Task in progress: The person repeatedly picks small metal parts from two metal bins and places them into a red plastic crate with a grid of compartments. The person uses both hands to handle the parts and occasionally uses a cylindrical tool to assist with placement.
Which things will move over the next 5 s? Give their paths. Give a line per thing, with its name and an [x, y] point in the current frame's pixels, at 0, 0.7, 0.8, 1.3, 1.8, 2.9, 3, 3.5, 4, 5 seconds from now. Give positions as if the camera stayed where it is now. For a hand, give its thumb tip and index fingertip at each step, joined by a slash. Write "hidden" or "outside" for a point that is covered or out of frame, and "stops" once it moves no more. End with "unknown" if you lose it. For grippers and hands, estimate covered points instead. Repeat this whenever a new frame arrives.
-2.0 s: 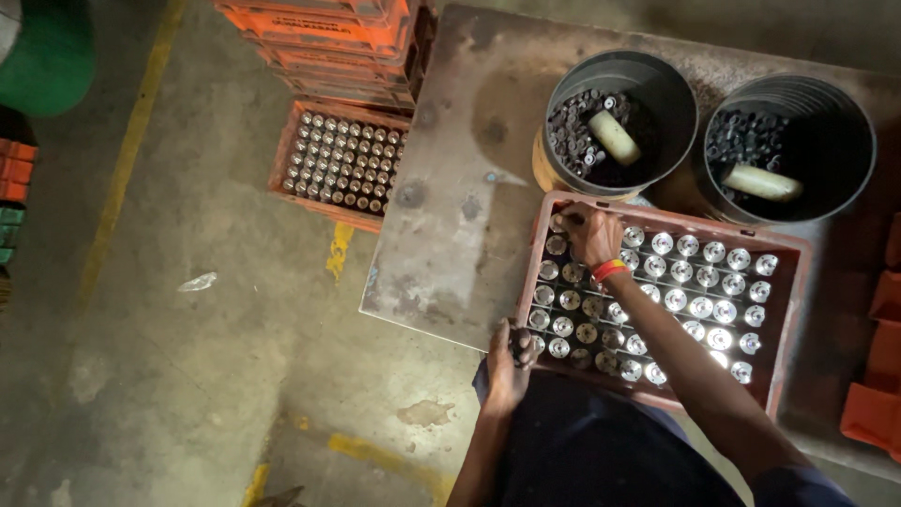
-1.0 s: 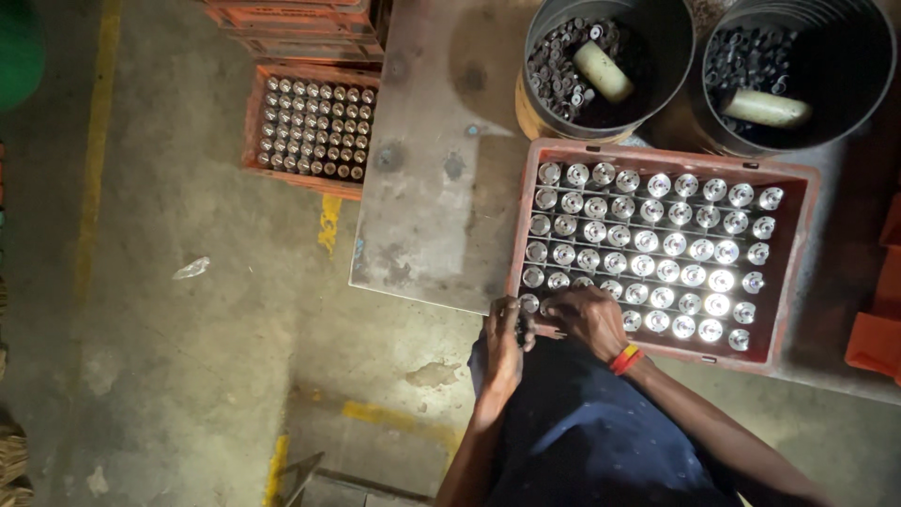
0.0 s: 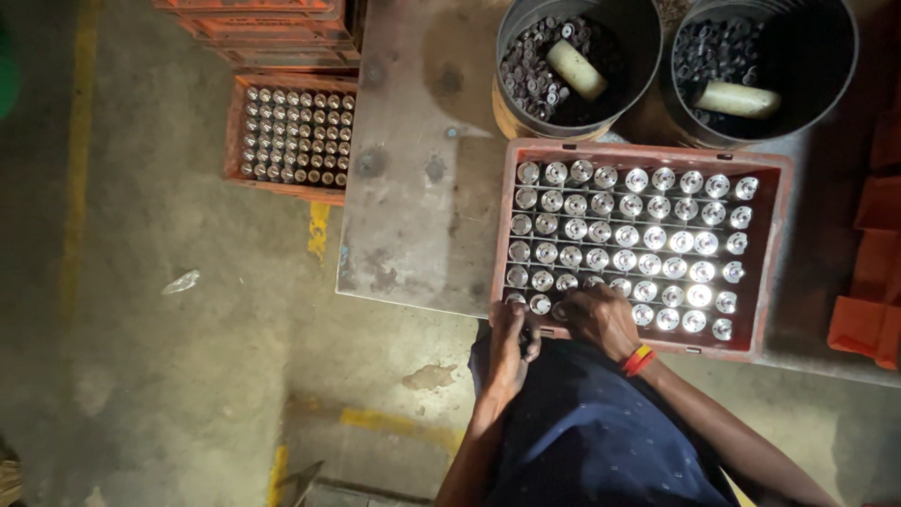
handful of small dark metal parts: [527, 338] [535, 331] [538, 336] [550, 328] [569, 330] [578, 329] [571, 322] [578, 324] [584, 319] [595, 329]
left hand: [516, 311]/[521, 316] [525, 309]/[536, 309] [534, 309]/[546, 312] [546, 304]/[558, 313] [571, 313]/[572, 290] [585, 306]/[592, 303] [570, 295]/[584, 300] [585, 299]/[598, 301] [596, 306]/[598, 301] [607, 307]/[607, 306]
right hand: [568, 313]/[564, 305] [597, 320]/[601, 308] [596, 321]/[594, 310] [585, 320]/[585, 305] [588, 315]/[580, 300] [610, 323]/[609, 307] [630, 318]/[634, 302] [633, 307]/[636, 296] [628, 323]/[622, 303] [649, 315]/[651, 305]

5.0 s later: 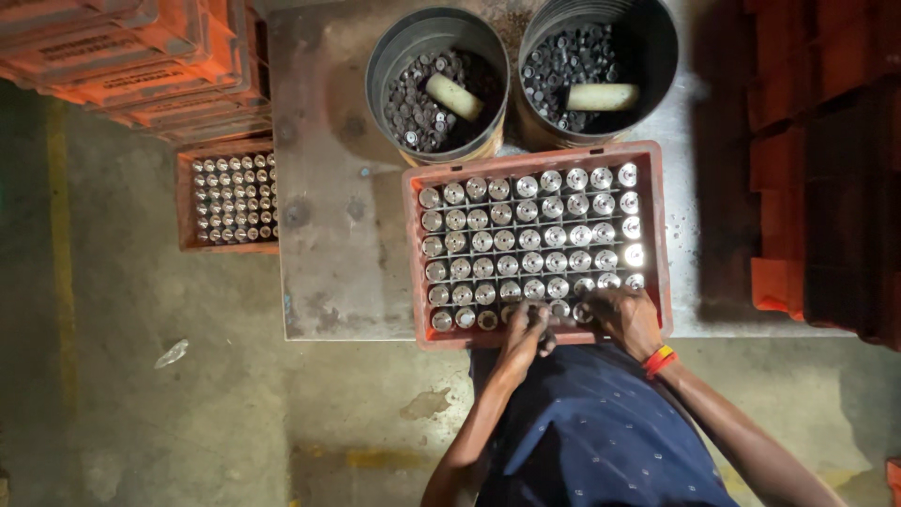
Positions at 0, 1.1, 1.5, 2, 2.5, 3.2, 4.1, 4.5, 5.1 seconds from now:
handful of small dark metal parts: [541, 331] [560, 325] [556, 329] [532, 318] hidden hidden hidden hidden hidden
handful of small dark metal parts: hidden hidden hidden hidden hidden [454, 134] [481, 280] [482, 301] [459, 319]
left hand: [546, 308]/[549, 307] [565, 314]/[575, 296] [565, 309]/[570, 302] [536, 300]/[541, 296] [424, 267]/[399, 256] [425, 273]/[405, 260] [469, 271]/[484, 261] [473, 279]/[485, 276] [443, 303]/[455, 299]
right hand: [587, 308]/[588, 298] [600, 312]/[598, 294] [641, 321]/[638, 303] [632, 303]/[634, 285] [520, 180]/[519, 169] [443, 136]/[446, 127] [464, 262]/[465, 261] [471, 285]/[469, 277] [476, 287]/[473, 277]

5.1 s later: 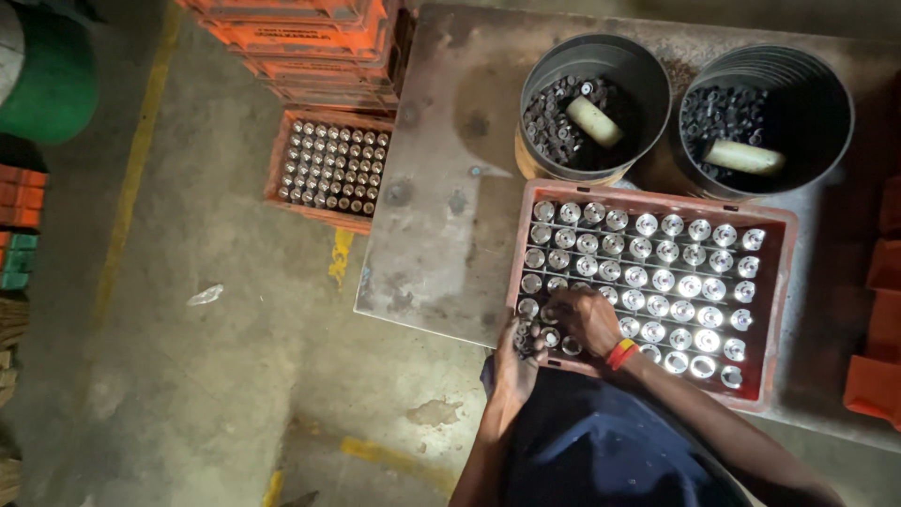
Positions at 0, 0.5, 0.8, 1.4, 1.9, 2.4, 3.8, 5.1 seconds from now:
handful of small dark metal parts: [527, 339] [541, 345] [542, 343] [561, 340] [571, 345] [571, 346] [591, 356] [598, 355]
left hand: [514, 319]/[527, 318] [533, 319]/[545, 321] [533, 318]/[544, 318] [556, 316]/[558, 312] [570, 315]/[580, 333] [569, 323]/[585, 325] [590, 330]/[607, 331] [595, 323]/[604, 336]
right hand: [551, 313]/[550, 302] [585, 323]/[584, 309] [576, 316]/[572, 309] [607, 329]/[605, 315] [600, 324]/[596, 311] [640, 338]/[640, 326] [647, 336]/[644, 319] [662, 342]/[660, 332]

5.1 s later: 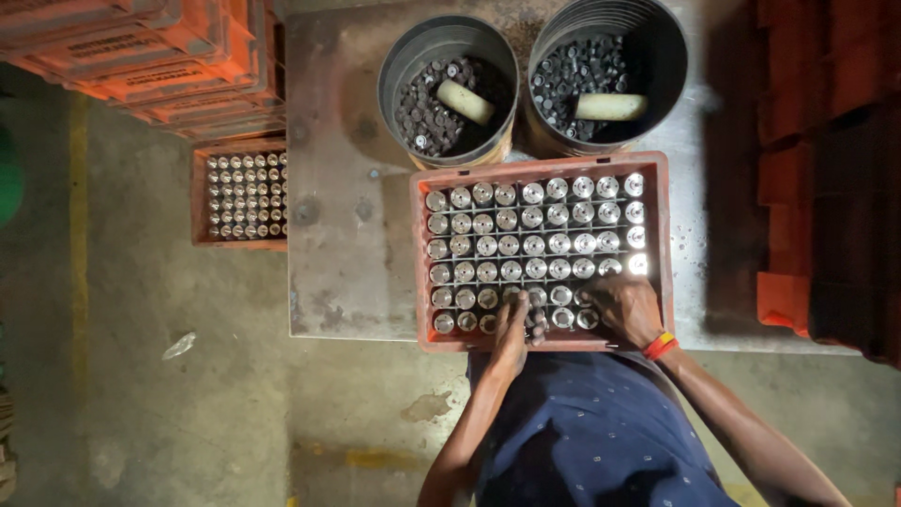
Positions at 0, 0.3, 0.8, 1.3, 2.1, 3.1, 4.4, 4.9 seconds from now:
handful of small dark metal parts: [532, 323] [561, 321] [560, 319] [570, 317] [555, 321] [468, 332] [483, 316] [505, 320]
left hand: [524, 292]/[535, 303] [559, 290]/[568, 300] [551, 291]/[560, 303] [574, 295]/[582, 281] [557, 299]/[562, 298] [459, 305]/[469, 304] [477, 291]/[489, 285] [496, 297]/[509, 297]
right hand: [593, 295]/[591, 286] [583, 308]/[579, 283] [625, 310]/[615, 292] [601, 305]/[595, 288] [647, 305]/[638, 278] [492, 279]/[488, 268] [504, 268]/[502, 258] [537, 274]/[537, 264]

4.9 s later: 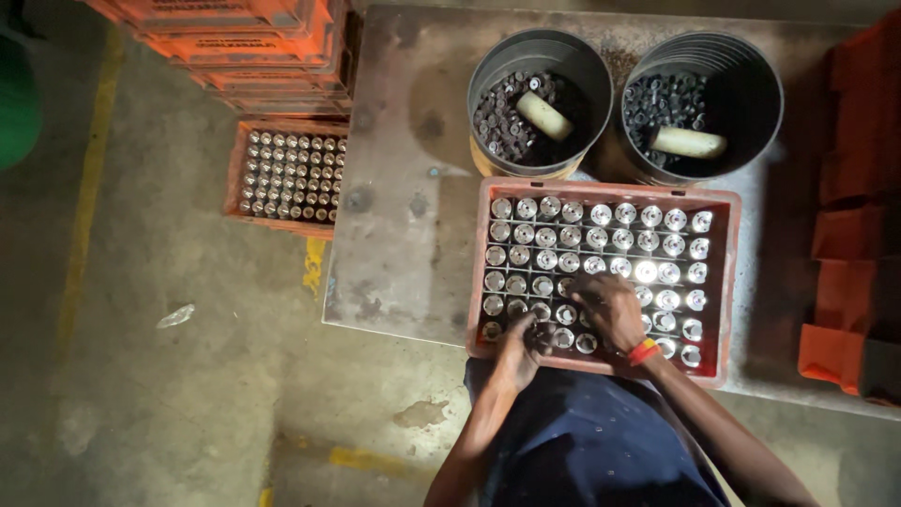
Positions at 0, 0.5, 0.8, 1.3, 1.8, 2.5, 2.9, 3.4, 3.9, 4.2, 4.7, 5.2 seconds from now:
handful of small dark metal parts: [536, 338] [553, 336] [547, 333] [558, 331] [562, 335] [577, 335] hidden hidden hidden hidden hidden hidden
left hand: [530, 314]/[543, 316] [555, 324]/[556, 303] [545, 316]/[550, 309] [558, 309]/[561, 305] [563, 315]/[570, 317] [592, 320]/[590, 306] [580, 292]/[565, 286] [580, 295]/[565, 287] [584, 289]/[569, 280] [559, 298]/[552, 295] [471, 302]/[470, 297] [478, 300]/[479, 296]
right hand: [577, 297]/[577, 287] [563, 322]/[556, 311] [603, 299]/[606, 286] [585, 311]/[581, 301] [615, 300]/[618, 290] [616, 322]/[614, 310] [630, 297]/[629, 281] [594, 296]/[600, 279] [604, 286]/[601, 266] [600, 243]/[600, 237] [501, 156]/[494, 146] [514, 92]/[523, 92]

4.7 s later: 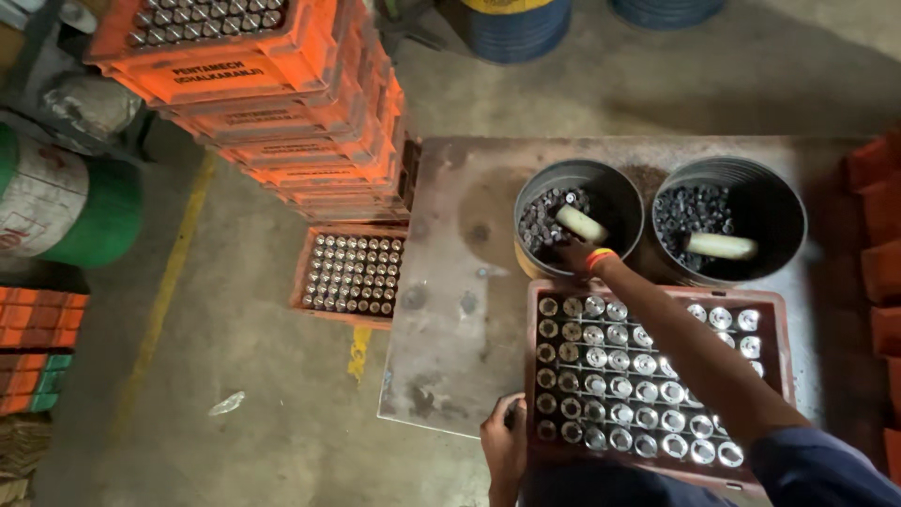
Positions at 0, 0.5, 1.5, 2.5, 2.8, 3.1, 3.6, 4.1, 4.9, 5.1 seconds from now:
handful of small dark metal parts: hidden [572, 214] [630, 430] [654, 447] [639, 438] [636, 437] [627, 437] [553, 421] [565, 416] [561, 413]
left hand: [522, 400]/[521, 394] [529, 398]/[530, 394] [624, 401]/[636, 412] [660, 418]/[662, 431] [640, 410]/[652, 413] [643, 412]/[646, 410] [631, 411]/[633, 407] [540, 397]/[550, 401] [555, 390]/[568, 395] [550, 393]/[562, 390]
right hand: [543, 258]/[535, 249] [552, 207]/[560, 206] [709, 396]/[703, 388] [671, 438]/[665, 416] [746, 416]/[751, 403] [739, 393]/[753, 390] [636, 424]/[629, 415] [573, 360]/[573, 352] [579, 359]/[576, 348] [576, 328]/[570, 323]

